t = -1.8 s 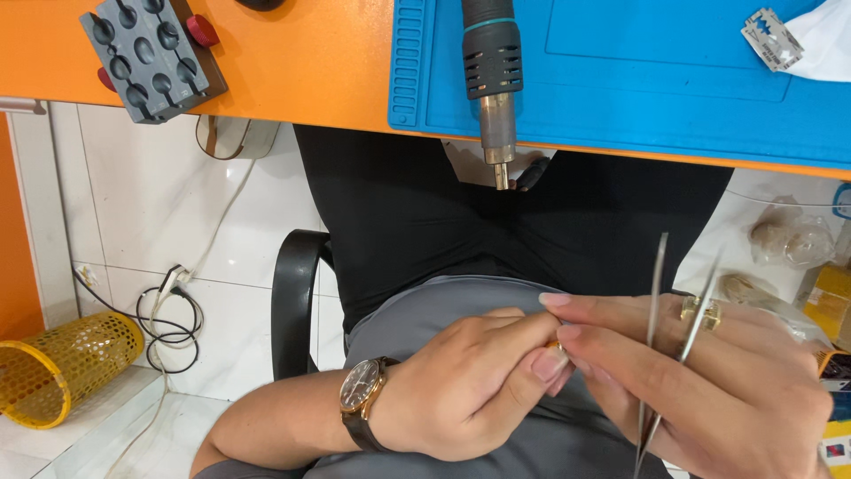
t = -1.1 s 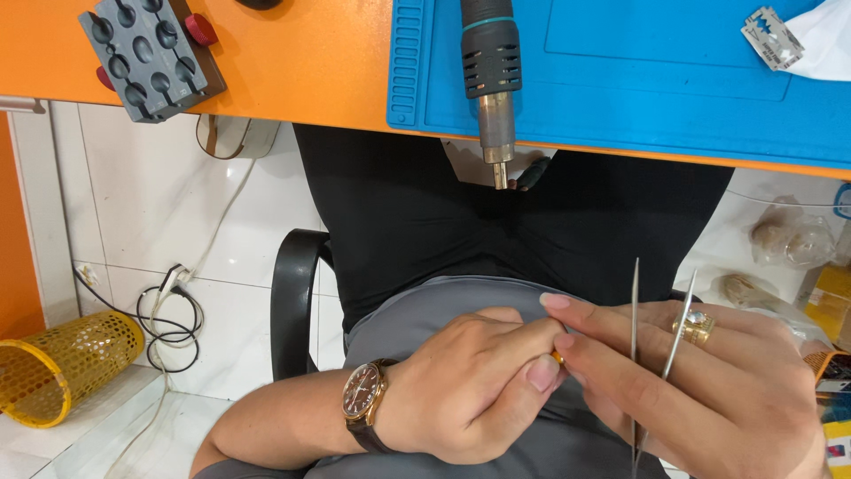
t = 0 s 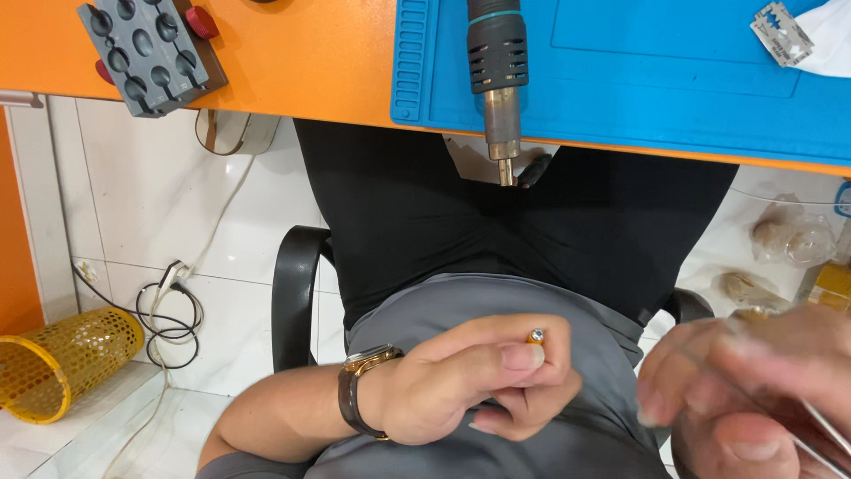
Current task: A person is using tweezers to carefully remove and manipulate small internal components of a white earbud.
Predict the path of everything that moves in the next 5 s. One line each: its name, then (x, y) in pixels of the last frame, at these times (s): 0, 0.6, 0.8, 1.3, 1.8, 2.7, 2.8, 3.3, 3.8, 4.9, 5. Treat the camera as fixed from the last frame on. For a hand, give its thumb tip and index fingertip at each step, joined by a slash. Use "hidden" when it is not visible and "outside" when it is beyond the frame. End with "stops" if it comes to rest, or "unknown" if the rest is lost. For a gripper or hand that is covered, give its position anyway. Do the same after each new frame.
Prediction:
metal tweezers: (795, 426) (642, 412) (632, 408) (639, 426) (622, 413) (688, 422) (729, 416) (750, 379) (755, 374) (766, 421) (759, 454)
white earbud with orange-taped stem: (535, 339) (554, 354) (557, 356) (564, 355) (561, 352) (567, 358) (570, 362) (580, 371) (583, 371) (574, 365) (575, 362)
left hand: (539, 355)/(514, 390) (550, 370)/(577, 360) (548, 368)/(573, 352) (549, 358)/(579, 340) (549, 356)/(578, 337) (552, 362)/(578, 342) (557, 362)/(578, 345) (565, 370)/(579, 359) (564, 376)/(580, 367) (565, 379)/(596, 367) (563, 376)/(595, 388)
right hand: (746, 396)/(726, 357) outside/(653, 415) (663, 473)/(629, 401) (645, 443)/(615, 401) (607, 451)/(594, 394) (678, 456)/(650, 400) (714, 431)/(669, 392) (723, 385)/(673, 370) (723, 387)/(670, 368) (803, 439)/(730, 406) (832, 464)/(761, 429)

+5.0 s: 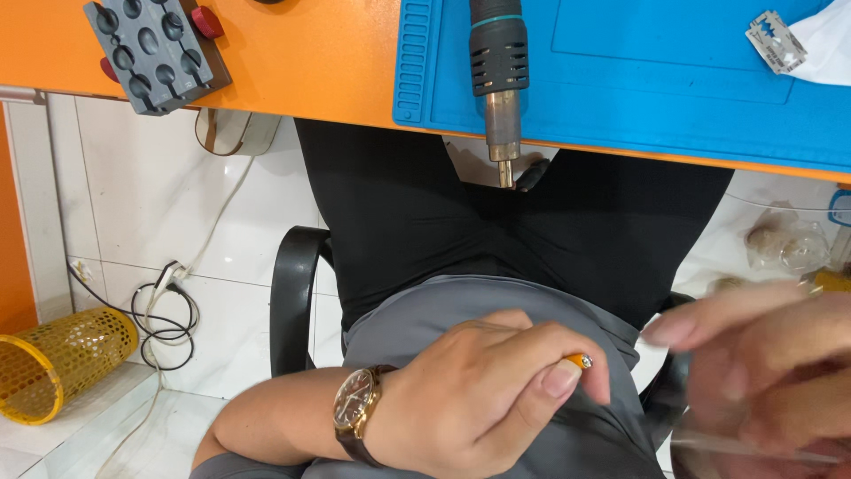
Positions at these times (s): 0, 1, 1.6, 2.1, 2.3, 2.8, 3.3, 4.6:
metal tweezers: (758, 452) (726, 425) (730, 417) (718, 447) (704, 451) (690, 438) (603, 269) (605, 253)
white earbud with orange-taped stem: (577, 361) (588, 370) (579, 356) (589, 379) (589, 387) (582, 380) (510, 235) (512, 219)
left hand: (566, 373)/(596, 387) (574, 386)/(612, 415) (572, 369)/(586, 374) (583, 374)/(580, 358) (585, 385)/(578, 365) (570, 383)/(569, 363) (502, 238)/(515, 260) (503, 217)/(515, 246)
right hand: (830, 461)/(759, 428) (610, 360)/(581, 343) (601, 361)/(590, 339) (612, 387)/(608, 372) (610, 394)/(613, 380) (587, 392)/(612, 374) (527, 235)/(542, 234) (529, 224)/(542, 223)

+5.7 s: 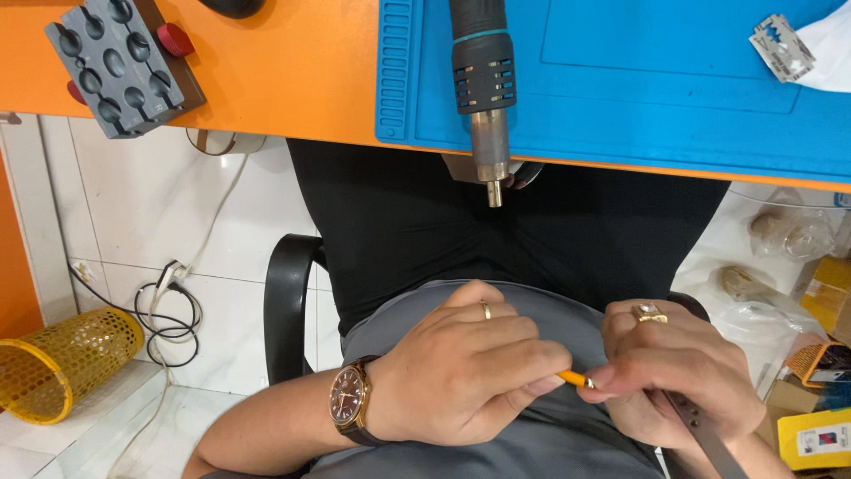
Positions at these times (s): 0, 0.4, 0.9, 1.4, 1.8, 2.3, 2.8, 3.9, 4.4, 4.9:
metal tweezers: (694, 420) (719, 419) (671, 420) (655, 402) (701, 415) (682, 413) (667, 378) (603, 346) (562, 263) (556, 251)
white earbud with orange-taped stem: (572, 378) (567, 362) (563, 359) (564, 358) (569, 355) (569, 350) (564, 343) (552, 318) (512, 248) (505, 235)
left hand: (552, 374)/(556, 370) (542, 359)/(547, 380) (543, 357)/(541, 383) (549, 354)/(535, 386) (550, 356)/(547, 377) (549, 354)/(545, 373) (549, 340)/(540, 371) (536, 318)/(529, 349) (499, 240)/(498, 286) (492, 226)/(490, 274)
right hand: (586, 378)/(595, 375) (592, 373)/(596, 339) (578, 359)/(578, 342) (587, 357)/(582, 347) (591, 365)/(613, 363) (601, 368)/(620, 377) (592, 341)/(614, 355) (571, 306)/(571, 303) (537, 246)/(537, 239) (527, 233)/(529, 228)

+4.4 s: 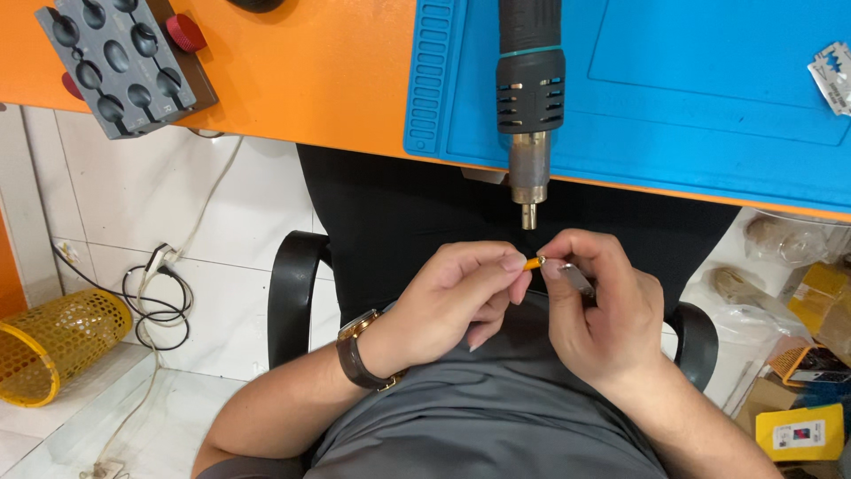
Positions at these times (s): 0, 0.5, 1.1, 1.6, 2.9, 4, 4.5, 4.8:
metal tweezers: (580, 279) (575, 266) (575, 268) (617, 342) (645, 361) (687, 388) (686, 375) (680, 367)
white earbud with orange-taped stem: (531, 263) (523, 249) (524, 248) (558, 320) (569, 360) (576, 356) (583, 364) (582, 363)
left hand: (520, 257)/(516, 304) (512, 243)/(508, 291) (512, 241)/(508, 289) (543, 317)/(526, 356) (565, 348)/(526, 387) (570, 363)/(549, 369) (575, 374)/(552, 377) (574, 372)/(548, 379)
right hand: (554, 260)/(554, 253) (545, 247)/(547, 242) (543, 243)/(547, 241) (585, 306)/(581, 304) (589, 351)/(578, 339) (595, 344)/(597, 344) (602, 356)/(602, 351) (601, 357)/(600, 351)

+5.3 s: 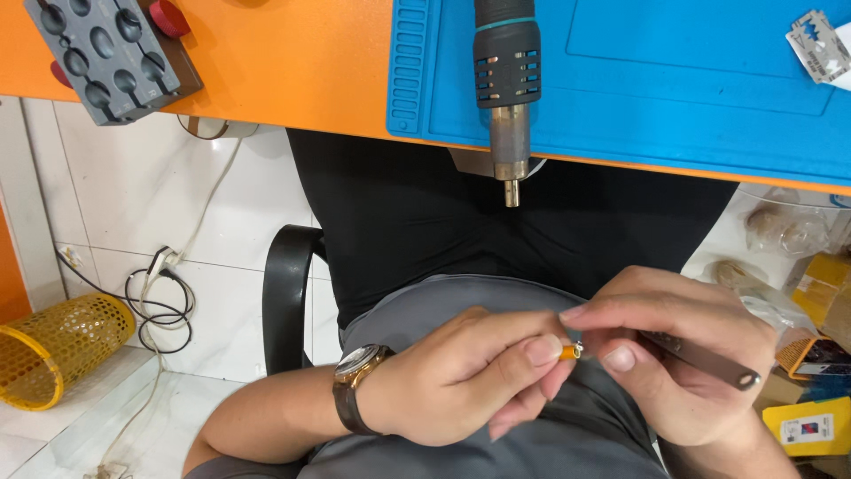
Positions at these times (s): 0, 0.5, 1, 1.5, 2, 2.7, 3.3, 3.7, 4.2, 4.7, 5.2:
metal tweezers: (681, 350) (671, 363) (757, 410) (681, 462) (668, 463) (740, 356) (749, 386) (748, 443) (748, 337) (690, 340) (747, 453)
white earbud with orange-taped stem: (566, 351) (562, 364) (551, 370) (567, 410) (570, 416) (578, 437) (573, 432) (574, 429) (579, 424) (583, 435) (569, 420)
left hand: (551, 348)/(544, 393) (549, 349)/(530, 399) (534, 360)/(523, 409) (542, 397)/(550, 419) (549, 404)/(547, 425) (562, 414)/(533, 447) (557, 413)/(533, 440) (558, 408)/(535, 441) (565, 401)/(548, 436) (562, 407)/(545, 439) (545, 400)/(554, 422)
right hand: (606, 346)/(572, 314) (589, 354)/(559, 345) (842, 420)/(766, 406) outside/(671, 448) outside/(640, 446) (703, 405)/(666, 402) (720, 424)/(676, 420) (726, 462)/(690, 437) (699, 392)/(666, 394) (680, 382)/(652, 395) (729, 476)/(714, 451)

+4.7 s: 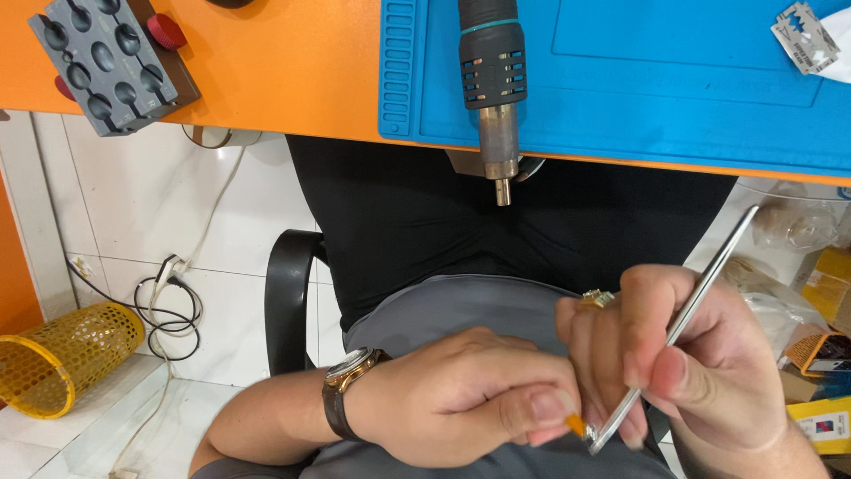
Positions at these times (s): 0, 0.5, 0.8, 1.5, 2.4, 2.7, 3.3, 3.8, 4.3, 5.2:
metal tweezers: (675, 326) (738, 440) (731, 440) (699, 329) (737, 412) (734, 379) (747, 426) (735, 433) (707, 325) (735, 434)
white earbud with orange-taped stem: (576, 426) (561, 411) (563, 411) (569, 424) (562, 406) (563, 400) (565, 407) (565, 403) (571, 416) (562, 411)
left hand: (553, 397)/(540, 431) (536, 390)/(548, 415) (537, 390)/(544, 414) (548, 400)/(560, 424) (542, 383)/(541, 412) (545, 379)/(546, 404) (545, 385)/(555, 407) (545, 384)/(552, 405) (553, 392)/(554, 419) (537, 389)/(555, 407)
right hand: (663, 367)/(641, 383) (721, 464)/(705, 439) (702, 457)/(688, 436) (669, 370)/(646, 381) (699, 430)/(679, 415) (687, 401)/(664, 389) (737, 448)/(704, 418) (704, 447)/(680, 422) (674, 364)/(647, 373) (707, 445)/(692, 423)

